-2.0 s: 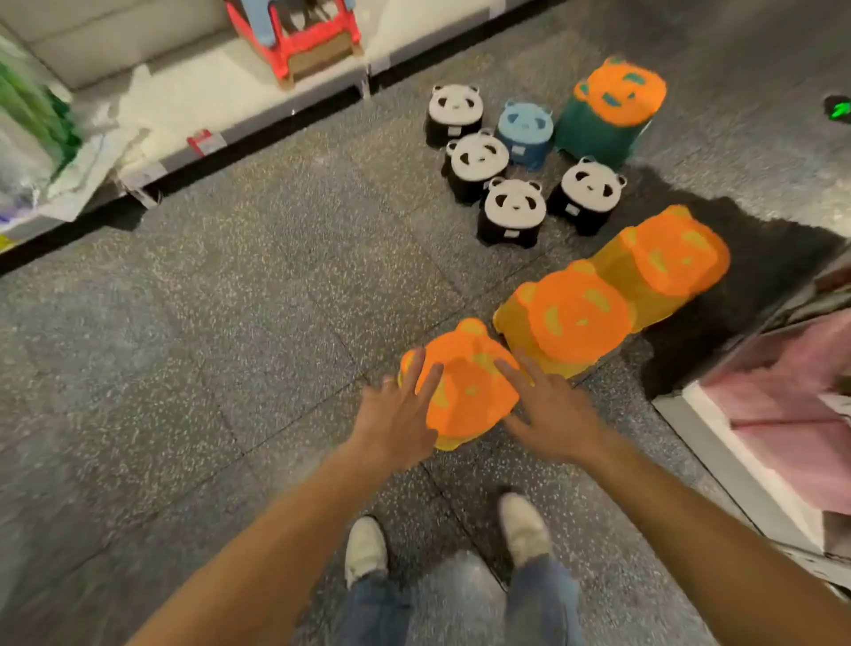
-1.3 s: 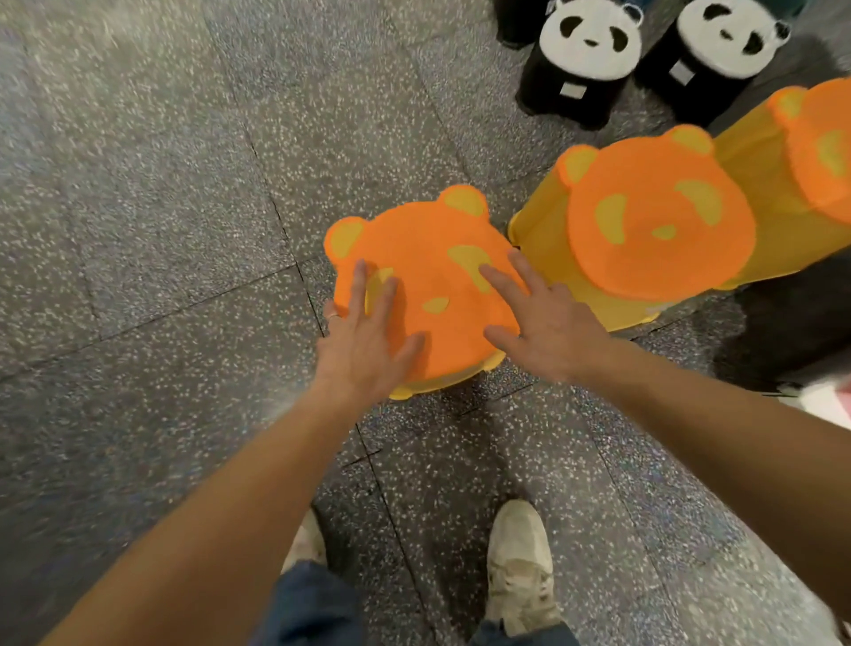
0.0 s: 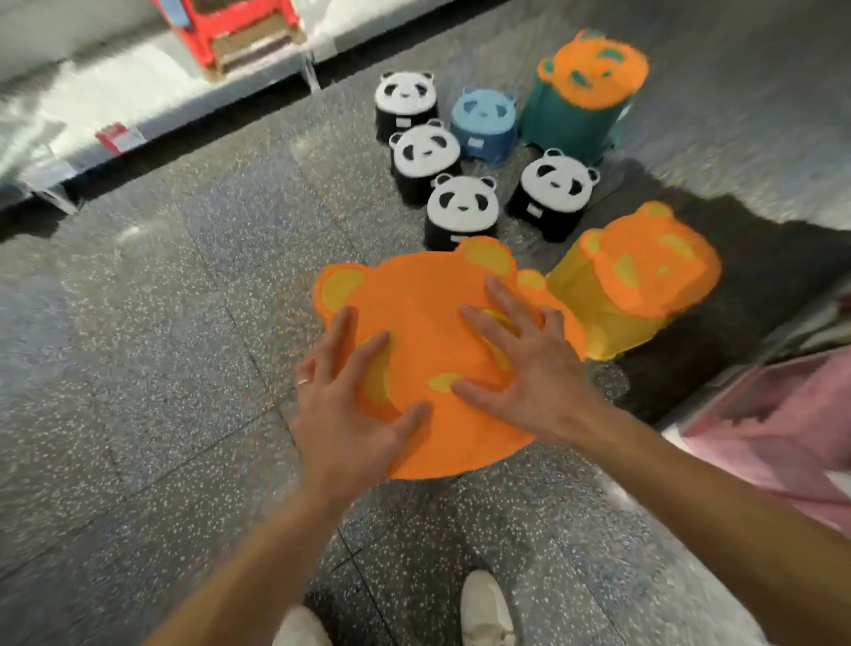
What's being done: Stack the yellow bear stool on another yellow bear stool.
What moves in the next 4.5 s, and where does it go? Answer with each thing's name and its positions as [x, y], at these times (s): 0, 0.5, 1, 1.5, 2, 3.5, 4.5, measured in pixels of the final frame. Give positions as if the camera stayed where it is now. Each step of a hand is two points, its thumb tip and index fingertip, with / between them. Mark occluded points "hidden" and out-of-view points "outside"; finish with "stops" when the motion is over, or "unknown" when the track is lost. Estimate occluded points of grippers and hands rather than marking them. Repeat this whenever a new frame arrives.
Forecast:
yellow bear stool with orange top: [432, 360] [519, 316] [513, 325] [501, 280] [505, 282] [503, 273] [503, 273]
yellow bear stool with orange top: [641, 277] [641, 277] [641, 277] [641, 277] [641, 277] [619, 268] [652, 218]
left hand: [431, 407]/[393, 335] [527, 352]/[490, 288] [530, 360]/[501, 321] [498, 286]/[484, 251] [518, 265]/[503, 236] [625, 277]/[629, 247] [679, 219]/[671, 181]
right hand: [457, 390]/[462, 308] [545, 333]/[546, 275] [528, 335]/[527, 285] [505, 267]/[521, 232] [514, 260]/[518, 233] [650, 267]/[674, 240] [687, 206]/[726, 180]

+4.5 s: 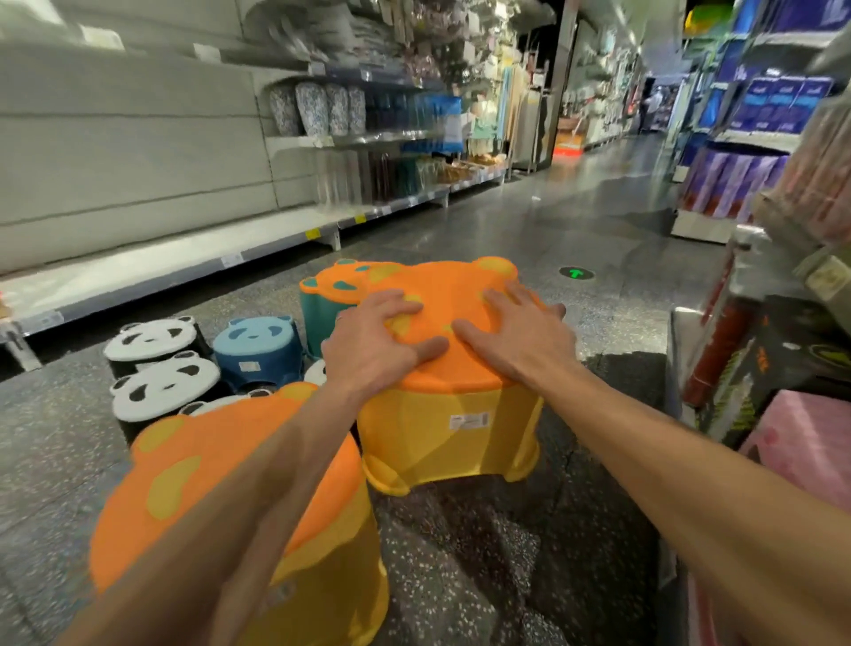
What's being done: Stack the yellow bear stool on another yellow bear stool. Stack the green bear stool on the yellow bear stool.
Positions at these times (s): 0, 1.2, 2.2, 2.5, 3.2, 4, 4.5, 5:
yellow bear stool with orange top: [449, 366] [252, 494] [261, 506] [253, 503] [260, 496] [231, 524] stops
left hand: [453, 333]/[425, 300] [233, 472]/[220, 412] [248, 425]/[258, 377] [243, 425]/[253, 376] [240, 417]/[237, 381] [221, 381]/[218, 357] [205, 266]/[195, 251] [306, 253]/[277, 245]
right hand: [457, 320]/[486, 291] [243, 447]/[265, 392] [261, 416]/[261, 374] [253, 414]/[256, 373] [247, 413]/[256, 381] [241, 372]/[265, 376] [260, 272]/[273, 263] [324, 253]/[319, 241]

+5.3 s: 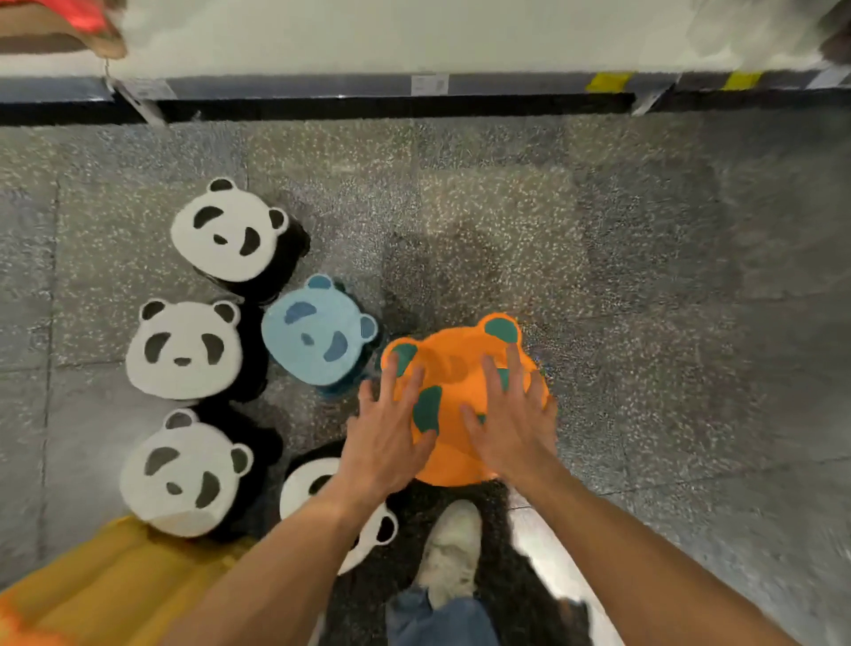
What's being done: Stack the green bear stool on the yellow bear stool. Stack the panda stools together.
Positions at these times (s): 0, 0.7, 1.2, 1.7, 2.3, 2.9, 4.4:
green bear stool with orange top: [461, 400] [474, 397] [372, 418] outside outside outside [97, 607]
left hand: [438, 430]/[420, 362] [475, 445]/[442, 371] [328, 517]/[267, 394] unknown
right hand: [462, 405]/[486, 356] [476, 422]/[493, 351] [326, 506]/[384, 371] unknown

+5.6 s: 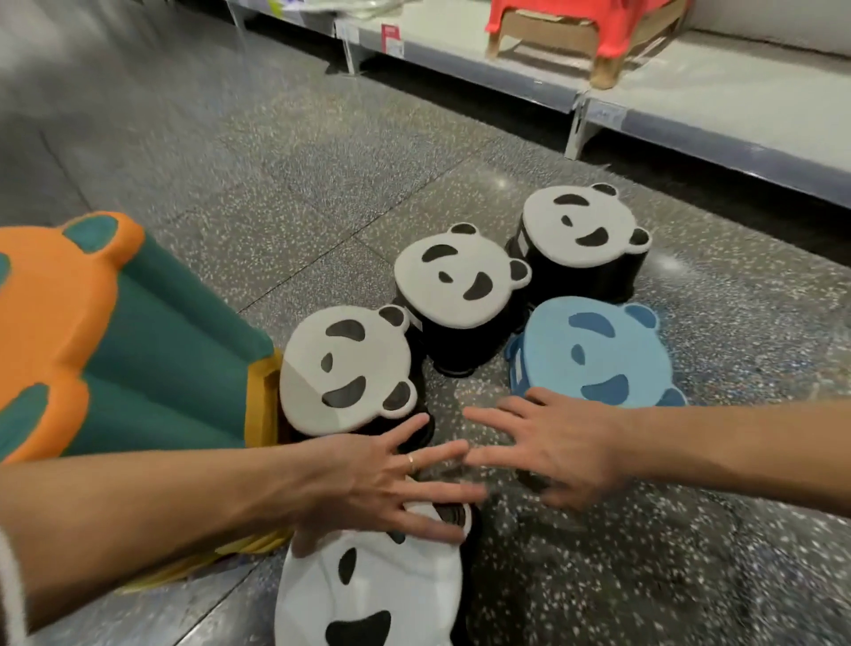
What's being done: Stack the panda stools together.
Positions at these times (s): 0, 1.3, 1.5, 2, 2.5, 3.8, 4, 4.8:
black and white panda stool: [375, 579] [515, 458] [534, 433] [524, 404] [559, 343] [505, 299] [512, 309] [512, 309]
black and white panda stool: [350, 373] [350, 373] [350, 373] [350, 373] [350, 373] [350, 373] [350, 373] [403, 408]
left hand: [308, 545]/[470, 508] [452, 497]/[555, 428] [501, 491]/[571, 400] [480, 466]/[529, 356] [499, 411]/[556, 284] [483, 351]/[506, 286] [406, 321]/[443, 297] [430, 397]/[395, 311]
right hand: [529, 493]/[454, 445] [640, 390]/[643, 342] [632, 363]/[653, 328] [511, 453]/[541, 352] [529, 391]/[568, 279] [506, 349]/[512, 291] [451, 422]/[450, 360] [416, 450]/[419, 362]

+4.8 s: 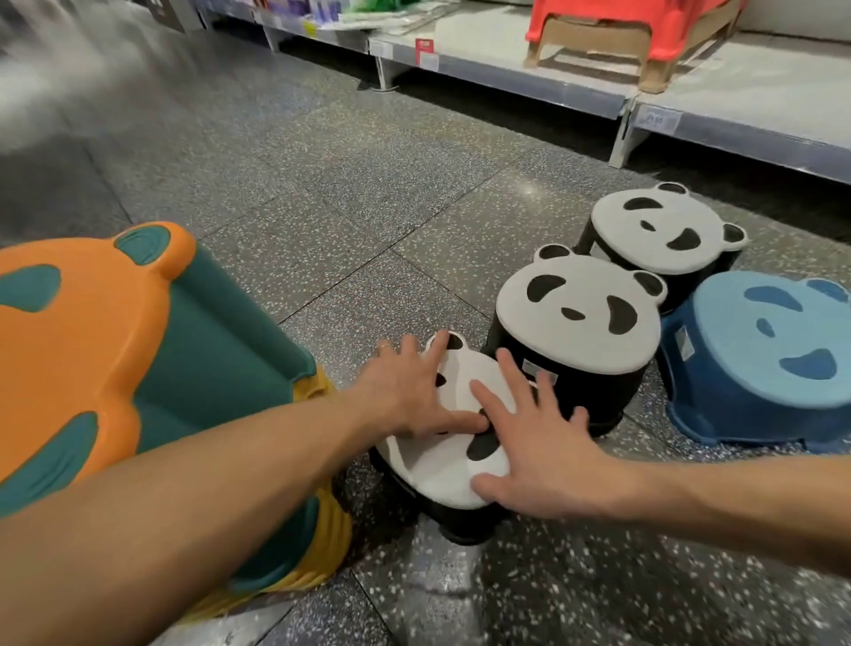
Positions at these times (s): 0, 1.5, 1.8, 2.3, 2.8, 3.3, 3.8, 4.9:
black and white panda stool: [452, 433] [615, 289] [578, 312] [564, 319] [564, 319] [564, 319] [564, 319] hidden
black and white panda stool: [661, 240] [661, 240] [661, 240] [684, 212] [675, 224] [713, 154] [732, 34] [601, 294]
left hand: [487, 423]/[444, 327] [629, 346]/[604, 257] [584, 320]/[563, 278] [650, 241]/[631, 209] [613, 264]/[636, 205] [679, 224]/[680, 137] [704, 159]/[682, 19] [573, 355]/[569, 276]
right hand: [475, 482]/[473, 383] [624, 331]/[655, 229] [591, 333]/[610, 260] [671, 217]/[704, 198] [634, 268]/[684, 220] [663, 228]/[719, 145] [672, 160]/[749, 12] [624, 359]/[619, 269]

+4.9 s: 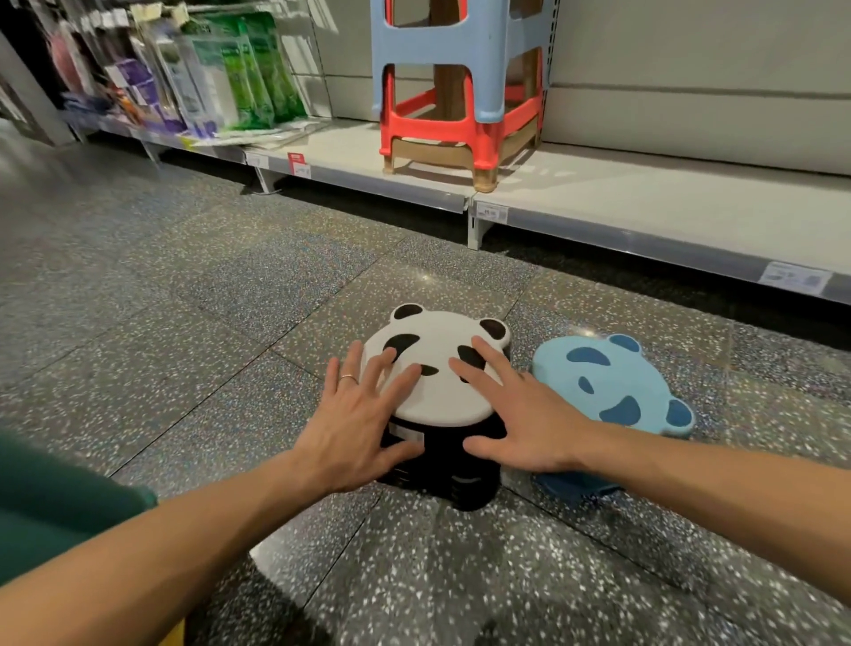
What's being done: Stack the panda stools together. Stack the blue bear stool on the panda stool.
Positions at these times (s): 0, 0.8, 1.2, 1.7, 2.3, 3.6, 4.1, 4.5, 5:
blue bear stool: [605, 400] [648, 435] [671, 441] [700, 371] [491, 311] [481, 378] [599, 378] [603, 391] [639, 498]
left hand: [425, 445]/[414, 367] [577, 445]/[596, 381] [599, 468]/[659, 393] [632, 415]/[686, 327] [432, 383]/[471, 260] [491, 372]/[465, 326] [597, 369]/[583, 321] [625, 355]/[611, 319] [680, 409]/[628, 378]
right hand: [466, 442]/[450, 358] [669, 497]/[618, 424] [678, 499]/[702, 401] [692, 446]/[732, 333] [506, 386]/[519, 256] [498, 373]/[499, 340] [618, 350]/[617, 322] [630, 366]/[630, 322] [654, 443]/[650, 358]

